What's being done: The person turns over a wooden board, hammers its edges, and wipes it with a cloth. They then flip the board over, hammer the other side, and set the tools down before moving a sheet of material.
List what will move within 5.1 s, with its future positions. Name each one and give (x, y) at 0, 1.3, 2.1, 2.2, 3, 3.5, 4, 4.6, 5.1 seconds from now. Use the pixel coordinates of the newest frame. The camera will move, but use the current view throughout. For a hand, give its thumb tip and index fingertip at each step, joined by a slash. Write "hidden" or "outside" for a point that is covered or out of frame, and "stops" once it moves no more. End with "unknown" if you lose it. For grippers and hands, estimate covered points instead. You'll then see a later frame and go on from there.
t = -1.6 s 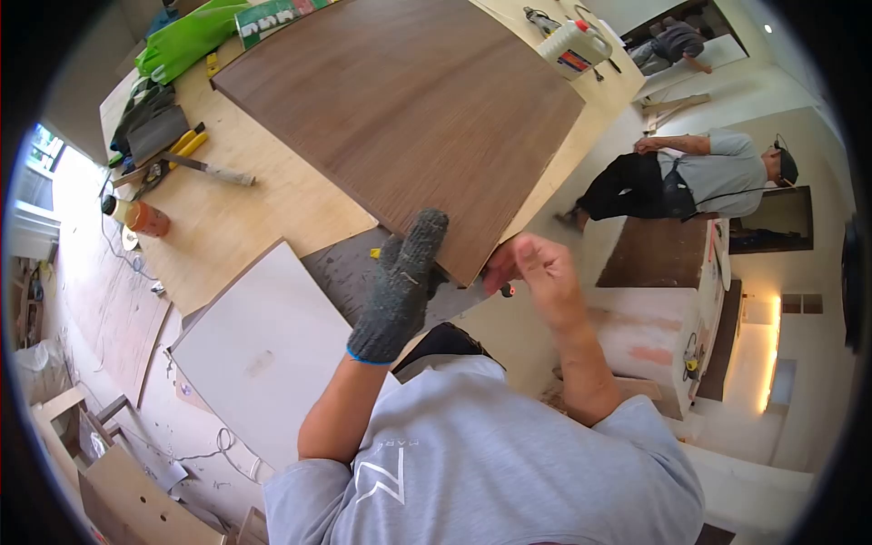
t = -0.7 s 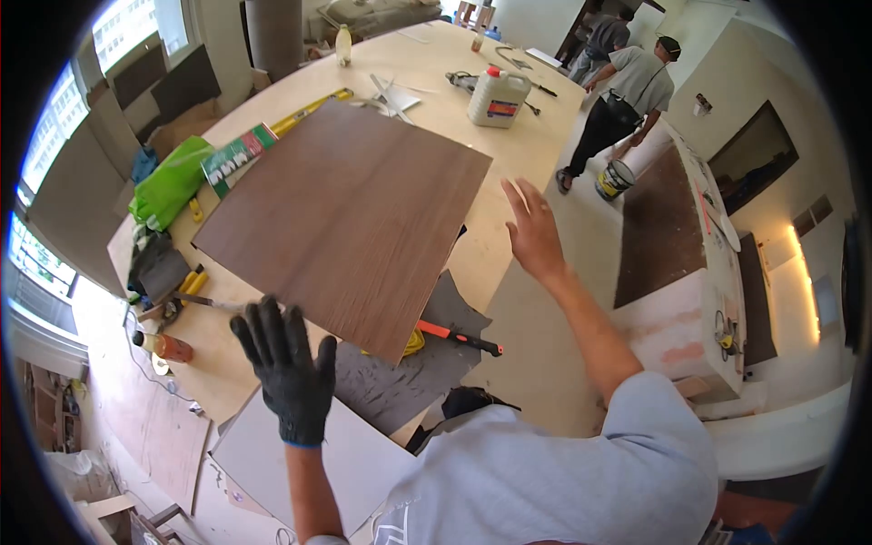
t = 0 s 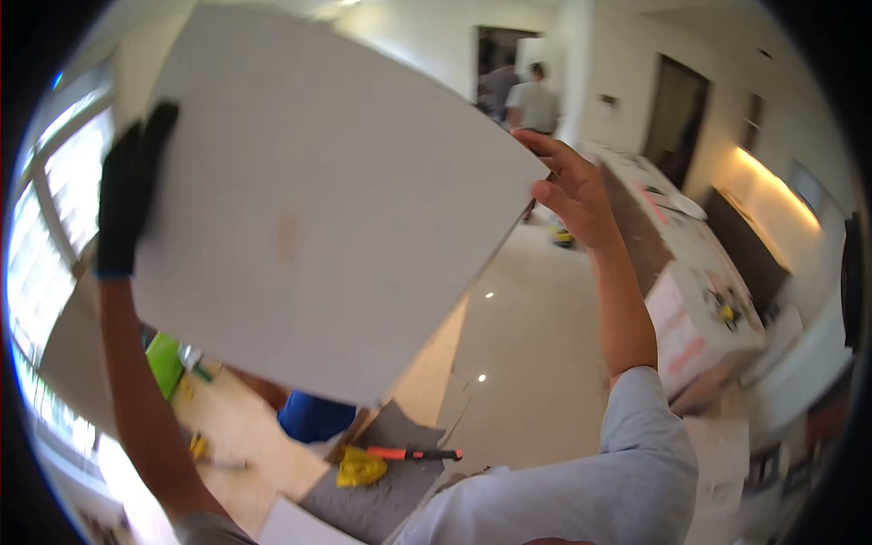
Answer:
brown wood-grain board with white underside: (320, 198) (501, 265) (521, 271) (520, 269) (202, 259) (236, 388) (274, 392) (282, 396) (289, 385)
claw hammer with orange and black handle: (402, 454) (402, 454) (402, 454) (402, 454) (402, 454) (402, 454) (402, 454) (389, 446) (417, 423)
yellow cloth: (360, 469) (360, 469) (360, 469) (360, 469) (360, 469) (360, 469) (360, 469) (360, 469) (392, 433)
left hand: (155, 156)/(165, 115) (411, 180)/(428, 204) (394, 186)/(408, 221) (394, 187)/(405, 222) (88, 246)/(113, 237) (165, 403)/(172, 391) (208, 448)/(208, 438) (218, 437)/(219, 438) (272, 376)/(252, 351)
right hand: (525, 184)/(509, 139) (701, 129)/(697, 151) (664, 126)/(664, 149) (663, 126)/(662, 148) (385, 177)/(378, 143) (334, 338)/(324, 336) (369, 352)/(359, 341) (395, 457)/(397, 447) (427, 436)/(428, 429)

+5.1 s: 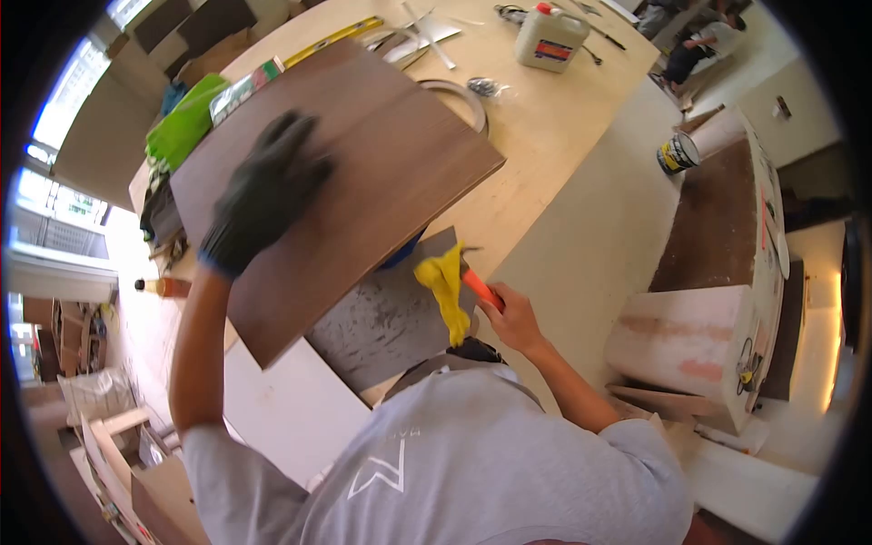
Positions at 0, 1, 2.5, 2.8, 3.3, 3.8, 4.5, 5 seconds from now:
brown wood-grain board with white underside: (331, 184) (331, 184) (326, 161) (315, 163) (305, 170) (318, 168) (341, 210) (341, 214)
claw hammer with orange and black handle: (480, 286) (589, 226) (536, 185) (528, 196) (497, 222) (592, 181) (534, 150) (579, 167)
yellow cloth: (446, 286) (420, 289) (420, 289) (420, 289) (420, 289) hidden hidden hidden
left hand: (316, 167)/(297, 121) (380, 69)/(388, 56) (478, 115)/(455, 120) (476, 113)/(456, 116) (474, 114)/(456, 119) (474, 114)/(467, 119) (462, 113)/(471, 115) (453, 113)/(465, 113)
right hand: (481, 304)/(484, 294) (591, 249)/(599, 219) (558, 209)/(521, 173) (539, 224)/(499, 186) (519, 240)/(471, 215) (559, 184)/(565, 186) (508, 157)/(516, 167) (562, 187)/(572, 174)

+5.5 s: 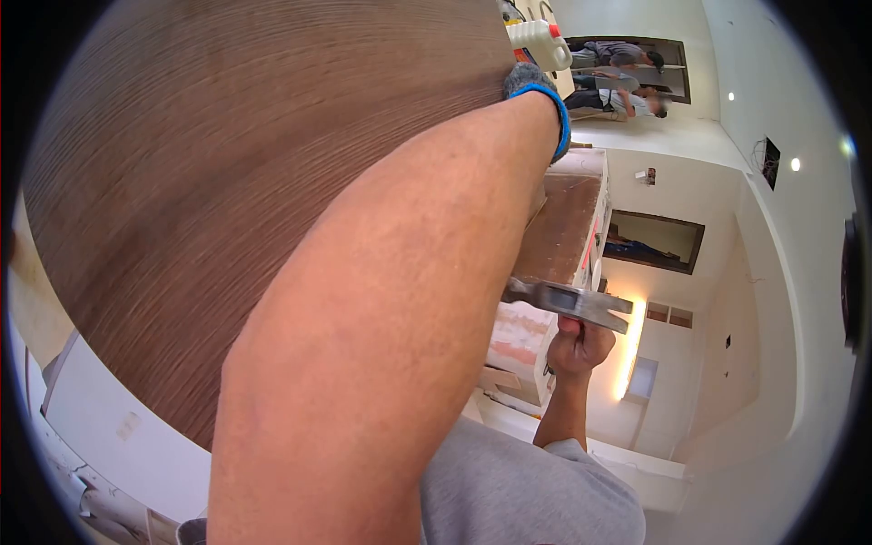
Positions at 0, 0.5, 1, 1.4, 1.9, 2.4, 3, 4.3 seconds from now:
brown wood-grain board with white underside: (279, 163) (277, 159) (254, 39) (255, 67) (247, 67) (237, 70) (196, 74) (335, 268)
claw hammer with orange and black handle: (572, 307) (553, 332) (532, 319) (559, 354) (520, 375) (504, 413) (482, 455) (506, 269)
left hand: (539, 131)/(532, 127) (533, 130)/(530, 124) (537, 126)/(535, 119) (525, 121)/(527, 115) (523, 121)/(528, 115) (521, 121)/(530, 115) (520, 121)/(532, 115) (197, 222)/(267, 129)
right hand: (560, 313)/(564, 299) (537, 314)/(550, 295) (539, 322)/(544, 323) (553, 339)/(559, 325) (518, 359)/(530, 341) (492, 382)/(508, 364) (470, 415)/(482, 402) (464, 297)/(491, 276)

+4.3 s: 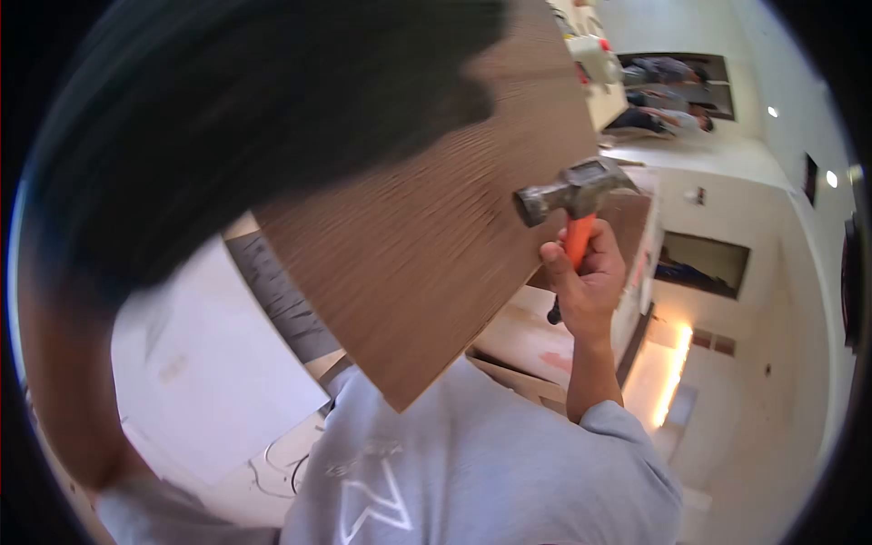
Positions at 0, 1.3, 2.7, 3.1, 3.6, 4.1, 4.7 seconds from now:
brown wood-grain board with white underside: (429, 218) (469, 85) (473, 82) (473, 82) (473, 82) (458, 108) (454, 115)
claw hammer with orange and black handle: (578, 225) (603, 200) (343, 297) (446, 303) (549, 309) (562, 235) (560, 216)
yellow cloth: hidden hidden (401, 250) (404, 250) (516, 255) (517, 164) (507, 164)
left hand: (381, 103)/(454, 54) (334, 242)/(371, 203) (380, 359)/(351, 392) (422, 309)/(423, 284) (592, 271)/(603, 258) (602, 186)/(612, 170) (609, 172)/(609, 156)
right hand: (543, 247)/(565, 233) (595, 207)/(582, 218) (353, 312)/(348, 295) (446, 316)/(442, 309) (549, 323)/(535, 310) (564, 252)/(546, 233) (562, 238)/(543, 215)

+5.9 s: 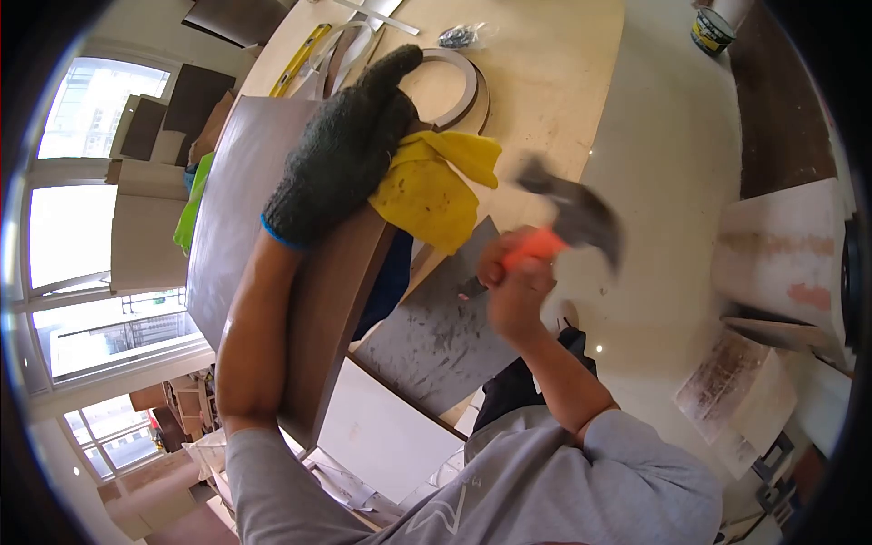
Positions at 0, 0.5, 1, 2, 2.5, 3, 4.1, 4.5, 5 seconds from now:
brown wood-grain board with white underside: (300, 259) (300, 257) (299, 255) (281, 278) (284, 279) (287, 282) (277, 280) (279, 284) (267, 278)
claw hammer with orange and black handle: (548, 238) (533, 258) (494, 284) (507, 227) (499, 307) (493, 290) (462, 264) (440, 225) (497, 222)
yellow cloth: (431, 184) (431, 179) (426, 174) (397, 224) (399, 225) (397, 225) (393, 217) (393, 211) (399, 202)
left hand: (403, 106)/(412, 62) (398, 104)/(407, 65) (393, 104)/(399, 60) (367, 161)/(367, 101) (360, 165)/(362, 104) (366, 171)/(376, 112) (360, 178)/(361, 135) (357, 172)/(374, 123) (346, 168)/(355, 121)
right hand: (519, 241)/(494, 231) (512, 278)/(485, 257) (471, 273)/(453, 265) (497, 253)/(477, 247) (448, 289)/(441, 286) (453, 262)/(442, 253) (434, 282)/(428, 279) (435, 246)/(431, 248) (484, 238)/(467, 245)

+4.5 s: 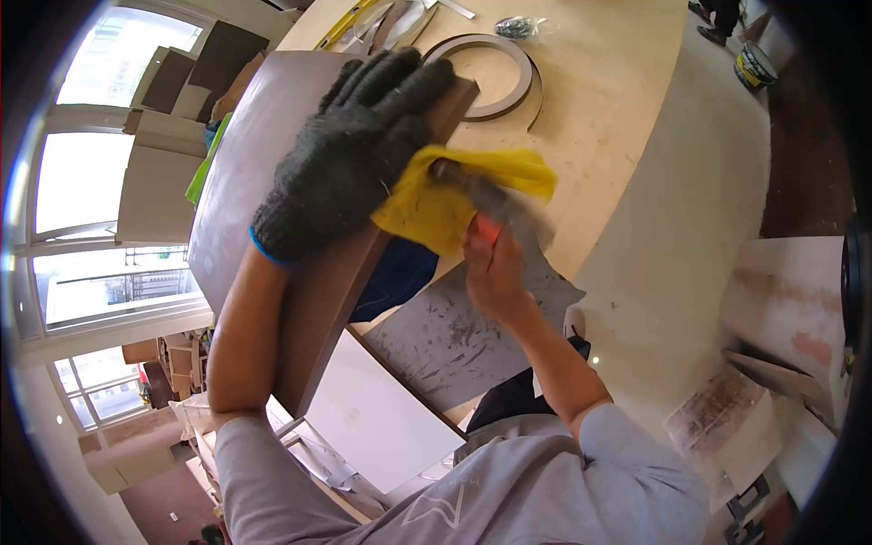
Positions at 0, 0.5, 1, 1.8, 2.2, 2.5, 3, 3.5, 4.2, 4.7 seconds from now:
brown wood-grain board with white underside: (307, 259) (294, 250) (278, 186) (318, 183) (305, 219) (329, 208) (338, 216) (321, 220) (311, 215) (302, 206)
claw hammer with orange and black handle: (490, 218) (553, 226) (533, 307) (637, 99) (583, 325) (486, 340) (518, 285) (453, 309) (463, 285) (473, 264)
yellow cloth: (439, 195) (439, 190) (366, 286) (419, 272) (400, 272) (410, 273) (409, 268) (408, 252) (401, 252) (395, 243)
left hand: (420, 145)/(449, 94) (411, 138)/(430, 87) (285, 263)/(292, 245) (332, 239)/(333, 217) (393, 202)/(403, 134) (428, 198)/(448, 126) (422, 189)/(439, 140) (420, 188)/(437, 141) (413, 179)/(437, 120) (410, 186)/(426, 135)
right hand: (484, 240)/(475, 241) (539, 241)/(516, 244) (516, 332)/(508, 311) (542, 105)/(553, 99) (563, 343)/(530, 305) (477, 339)/(468, 327) (501, 305)/(487, 291) (440, 327)/(451, 321) (451, 317)/(455, 315) (485, 310)/(455, 294)

